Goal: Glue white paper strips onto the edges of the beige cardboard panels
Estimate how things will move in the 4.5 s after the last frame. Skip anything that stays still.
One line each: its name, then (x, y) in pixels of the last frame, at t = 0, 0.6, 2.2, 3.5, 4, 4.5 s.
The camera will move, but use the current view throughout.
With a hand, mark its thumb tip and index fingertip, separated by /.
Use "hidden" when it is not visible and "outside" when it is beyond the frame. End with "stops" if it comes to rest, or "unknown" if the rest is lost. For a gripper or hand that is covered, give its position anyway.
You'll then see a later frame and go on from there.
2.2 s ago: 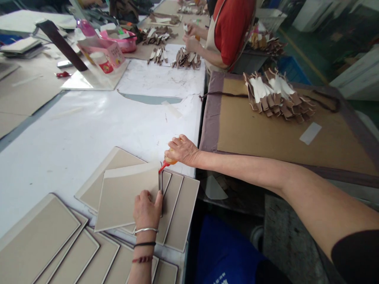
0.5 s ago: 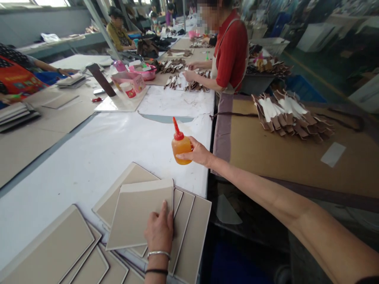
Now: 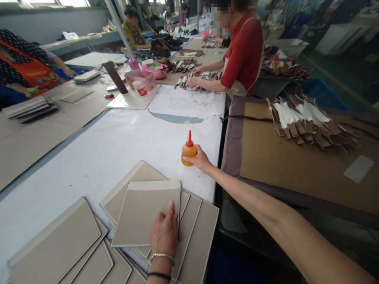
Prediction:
beige cardboard panel: (147, 214) (147, 214) (146, 216) (151, 213) (145, 215) (111, 198)
right hand: (184, 158)/(190, 148) (190, 168)/(192, 156) (176, 210)/(168, 205) (177, 188)/(179, 186) (163, 185)/(168, 181) (131, 164)/(133, 166)

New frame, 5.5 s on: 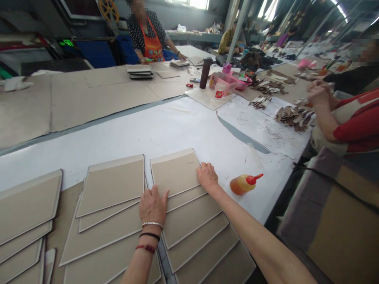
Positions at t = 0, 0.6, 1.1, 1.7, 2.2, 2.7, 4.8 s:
beige cardboard panel: (176, 173) (174, 170) (172, 171) (174, 167) (173, 166) (173, 163) (175, 165)
left hand: (167, 190)/(158, 186) (175, 192)/(168, 179) (180, 195)/(170, 179) (182, 196)/(172, 178) (175, 187)/(172, 176) (174, 180)/(170, 171) (191, 244)/(192, 220)
right hand: (199, 168)/(201, 166) (191, 166)/(195, 156) (188, 165)/(191, 158) (197, 157)/(197, 160) (196, 159)/(196, 160) (195, 156)/(196, 154) (236, 182)/(247, 177)

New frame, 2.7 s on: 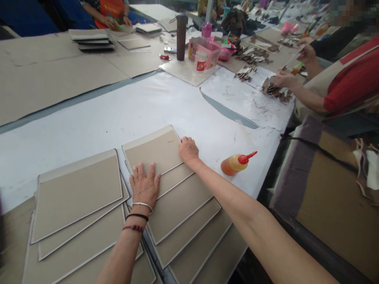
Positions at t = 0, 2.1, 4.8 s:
left hand: (158, 174)/(152, 165) (184, 242)/(182, 216) unknown
right hand: (179, 142)/(180, 140) (227, 165)/(238, 157) (111, 194)/(112, 188)

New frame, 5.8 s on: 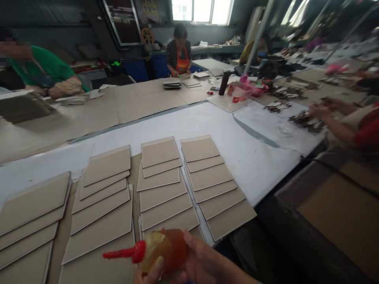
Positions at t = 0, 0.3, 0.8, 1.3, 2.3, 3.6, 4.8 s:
amber glue bottle with red nozzle: (160, 251) (188, 266) (214, 274) outside (258, 259) (259, 256) (253, 254)
left hand: (163, 253)/(166, 236) (188, 275)/(189, 247) outside/(217, 259) outside/(257, 271) (211, 255)/(214, 241) (213, 249)/(216, 239) (209, 246)/(215, 237)
right hand: (186, 228)/(164, 240) (204, 257)/(188, 247) outside/(217, 262) outside/(240, 273) (258, 265)/(265, 246) (258, 260)/(267, 244) (251, 255)/(260, 244)

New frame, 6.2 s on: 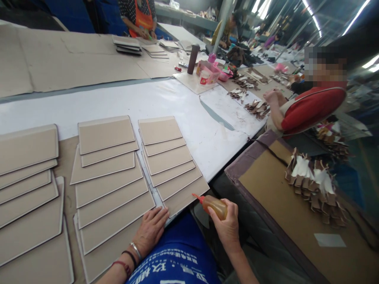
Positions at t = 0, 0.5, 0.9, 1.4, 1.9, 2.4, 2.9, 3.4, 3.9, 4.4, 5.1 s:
amber glue bottle with red nozzle: (215, 207) (227, 200) (202, 208) (189, 199) (211, 186) (207, 190) (180, 185) (189, 181) (209, 174) (177, 173) (190, 164)
left hand: (162, 224)/(171, 214) (163, 224)/(171, 214) (163, 223)/(170, 214) (158, 213)/(166, 202) (158, 214)/(166, 202) (159, 213)/(166, 202) (159, 207)/(164, 196) (159, 199)/(162, 190) (158, 200)/(162, 190) (159, 199)/(163, 189) (157, 184)/(159, 176)
right hand: (212, 208)/(221, 201) (224, 200)/(233, 195) (202, 207)/(209, 199) (188, 200)/(196, 191) (208, 186)/(217, 180) (206, 190)/(215, 184) (177, 186)/(186, 178) (187, 180)/(196, 173) (205, 173)/(215, 169) (175, 172)/(184, 166) (188, 164)/(197, 159)

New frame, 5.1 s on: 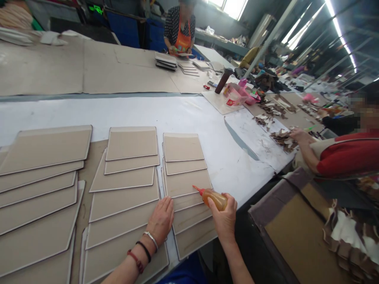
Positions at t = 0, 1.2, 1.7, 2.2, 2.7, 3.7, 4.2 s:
amber glue bottle with red nozzle: (214, 200) (191, 178) (209, 174) (220, 174) (193, 163) (211, 162) (207, 164)
left hand: (172, 211)/(175, 201) (171, 185)/(173, 177) (171, 185)/(173, 178) (171, 184)/(173, 178) (169, 173)/(172, 165) stops
right hand: (212, 199)/(222, 194) (190, 177)/(198, 171) (207, 173)/(216, 170) (219, 172)/(227, 170) (192, 162)/(201, 159) (209, 161)/(217, 159) (205, 161)/(214, 160)

